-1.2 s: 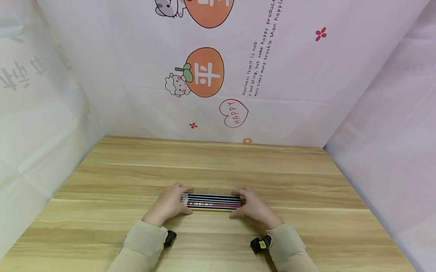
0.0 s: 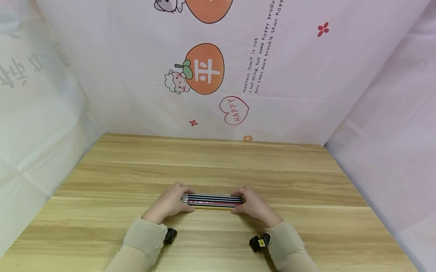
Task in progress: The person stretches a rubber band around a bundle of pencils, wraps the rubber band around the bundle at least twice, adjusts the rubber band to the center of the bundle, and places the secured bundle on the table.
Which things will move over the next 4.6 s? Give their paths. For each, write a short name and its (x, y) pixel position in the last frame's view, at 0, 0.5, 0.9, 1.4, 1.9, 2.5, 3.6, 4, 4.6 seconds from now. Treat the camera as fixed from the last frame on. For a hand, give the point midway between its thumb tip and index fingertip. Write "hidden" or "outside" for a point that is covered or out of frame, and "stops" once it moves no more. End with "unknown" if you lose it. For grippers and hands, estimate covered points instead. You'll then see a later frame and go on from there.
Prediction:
bundle of pencils: (213, 202) (214, 202) (214, 203) (214, 203) (214, 203) (214, 198) (216, 190) (217, 190) (219, 191)
left hand: (199, 202) (201, 202) (200, 204) (198, 208) (198, 211) (198, 207) (207, 186) (209, 186) (215, 190)
right hand: (234, 204) (234, 205) (234, 206) (235, 207) (235, 210) (236, 204) (239, 187) stops

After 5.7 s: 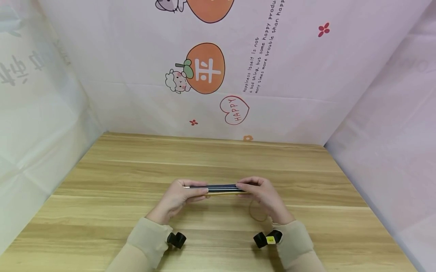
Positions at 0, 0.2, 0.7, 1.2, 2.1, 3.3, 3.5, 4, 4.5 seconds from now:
thin tan rubber band: (258, 210) (258, 210) (258, 210) (258, 210) (258, 210) (257, 209) (257, 209) (256, 210) (253, 198)
right hand: (241, 185) (245, 185) (254, 183) (257, 185) (264, 207) (265, 205) (265, 203) (265, 201) (256, 191)

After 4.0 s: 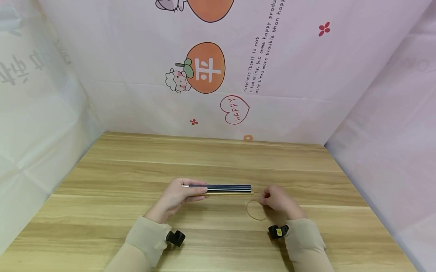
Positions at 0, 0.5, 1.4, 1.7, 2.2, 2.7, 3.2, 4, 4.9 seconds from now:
bundle of pencils: (218, 189) (218, 188) (217, 188) (217, 188) (217, 187) (217, 187) (218, 186) (223, 188) (223, 182)
thin tan rubber band: (256, 210) (253, 197) (258, 182) (258, 182) (257, 180) (246, 184) (241, 186) (243, 188) (240, 180)
right hand: (265, 201) (256, 190) (264, 173) (265, 174) (258, 173) (245, 181) (239, 185) (235, 189) (245, 172)

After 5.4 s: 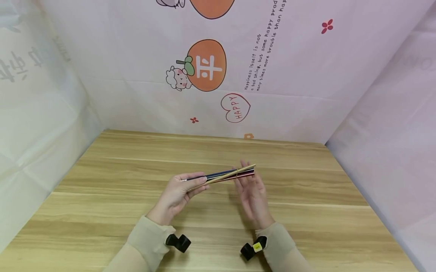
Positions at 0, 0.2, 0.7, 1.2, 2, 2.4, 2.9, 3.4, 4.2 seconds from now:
bundle of pencils: (219, 177) (218, 177) (217, 181) (218, 186) (219, 187) (220, 187) (225, 199) (226, 188) (228, 176)
thin tan rubber band: (238, 174) (238, 173) (239, 176) (240, 182) (241, 182) (241, 184) (245, 197) (245, 187) (246, 170)
left hand: (209, 178) (209, 177) (208, 181) (212, 185) (212, 187) (214, 188) (217, 197) (217, 188) (215, 178)
right hand: (253, 168) (253, 169) (248, 171) (239, 177) (240, 176) (237, 180) (238, 187) (237, 175) (260, 166)

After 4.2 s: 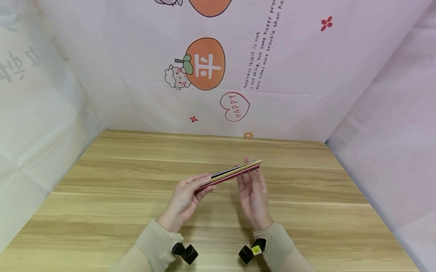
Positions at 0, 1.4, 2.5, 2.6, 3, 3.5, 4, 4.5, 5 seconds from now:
bundle of pencils: (227, 175) (214, 179) (216, 179) (216, 179) (216, 180) (218, 184) stops
thin tan rubber band: (245, 169) (239, 175) (237, 178) (237, 178) (237, 179) (236, 184) stops
right hand: (259, 165) (242, 174) (252, 171) (250, 172) (240, 179) (235, 184) (238, 183) stops

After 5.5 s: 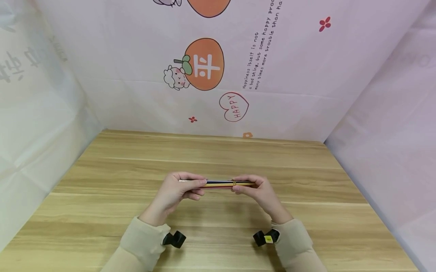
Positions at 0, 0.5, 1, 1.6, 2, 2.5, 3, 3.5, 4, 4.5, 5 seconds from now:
thin tan rubber band: (234, 184) (234, 183) (234, 184) (233, 186) (232, 187) (234, 186) (235, 185) (233, 188) (233, 189) (232, 189) (230, 192)
left hand: (210, 182) (209, 181) (210, 182) (210, 182) (212, 185) (213, 185) (213, 185) (216, 188) stops
right hand: (237, 184) (239, 184) (238, 186) (236, 188) (234, 189) (237, 188) (240, 187) (232, 191) (231, 191) (232, 191) (227, 192)

